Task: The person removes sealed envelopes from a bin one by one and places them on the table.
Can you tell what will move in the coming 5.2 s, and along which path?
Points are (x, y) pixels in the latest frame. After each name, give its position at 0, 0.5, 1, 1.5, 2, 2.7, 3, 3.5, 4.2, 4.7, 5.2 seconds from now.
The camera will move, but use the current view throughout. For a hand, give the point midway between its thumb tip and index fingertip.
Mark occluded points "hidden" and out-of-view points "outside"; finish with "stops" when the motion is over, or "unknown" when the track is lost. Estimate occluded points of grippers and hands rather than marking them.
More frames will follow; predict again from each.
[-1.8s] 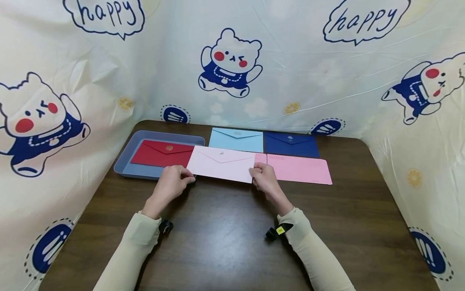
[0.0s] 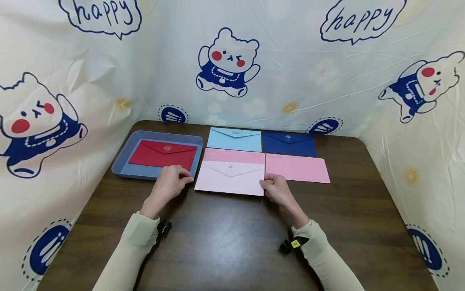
pale pink envelope: (230, 177) (229, 185) (229, 188) stops
right hand: (254, 184) (252, 188) (251, 190) (252, 191) (251, 193) (251, 195) (251, 195) (252, 195) (254, 195) stops

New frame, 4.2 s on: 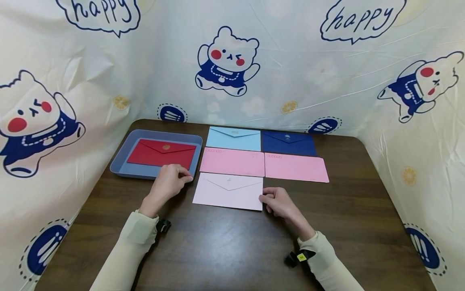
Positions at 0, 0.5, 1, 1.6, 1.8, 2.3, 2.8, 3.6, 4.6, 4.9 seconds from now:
right hand: (253, 194) (255, 195) (256, 195) (257, 196) (253, 200) (247, 210) (248, 210) stops

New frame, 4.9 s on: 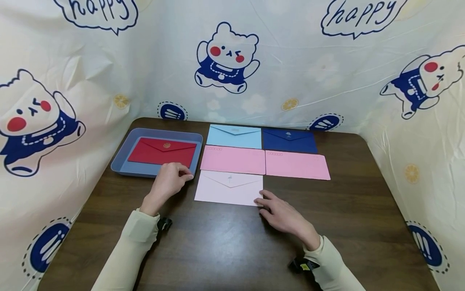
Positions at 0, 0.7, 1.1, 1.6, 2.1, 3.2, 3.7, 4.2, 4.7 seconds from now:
left hand: (184, 176) (185, 176) (184, 177) (185, 177) (185, 176) (180, 167) (172, 168) stops
right hand: (251, 206) (251, 206) (251, 207) (250, 207) (250, 207) (244, 205) (242, 203) (238, 201) (232, 195)

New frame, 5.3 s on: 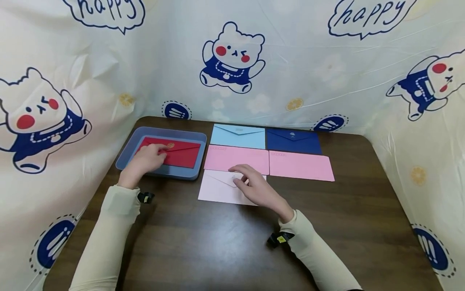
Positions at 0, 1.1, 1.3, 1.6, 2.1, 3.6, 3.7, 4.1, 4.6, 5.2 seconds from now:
left hand: (161, 151) (137, 142) (136, 142) (137, 143) (140, 148) (139, 149) (140, 149) stops
right hand: (224, 176) (190, 149) (185, 144) (178, 146) (180, 147) (180, 151) (180, 151) (175, 150) (181, 148) (185, 153)

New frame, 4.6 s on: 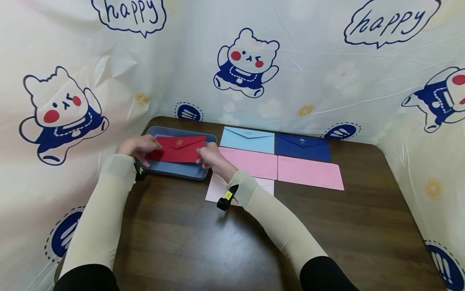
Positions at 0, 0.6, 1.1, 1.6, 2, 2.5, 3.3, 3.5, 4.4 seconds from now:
red envelope: (176, 150) (176, 150) (176, 150) (180, 147) (183, 147) (187, 148) (190, 152) (192, 152) (201, 155)
left hand: (153, 149) (154, 151) (153, 151) (154, 145) (155, 143) (161, 143) (199, 174) stops
right hand: (192, 148) (196, 154) (196, 156) (197, 154) (202, 154) (206, 154) (211, 158) (214, 158) (222, 162)

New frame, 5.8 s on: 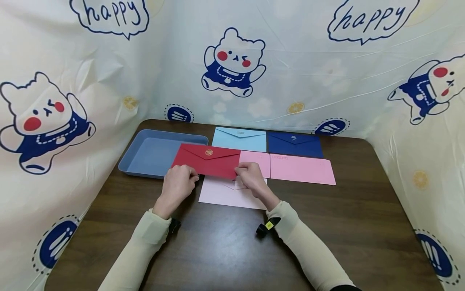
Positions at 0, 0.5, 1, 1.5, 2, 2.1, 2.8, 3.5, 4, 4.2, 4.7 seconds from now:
red envelope: (206, 161) (212, 162) (219, 164) (225, 165) (230, 166) (231, 166) (235, 168) (237, 174) (239, 178) (239, 180) (240, 185)
right hand: (228, 170) (233, 171) (240, 172) (247, 174) (252, 176) (253, 176) (258, 179) (260, 183) (263, 185) (263, 187) (264, 190)

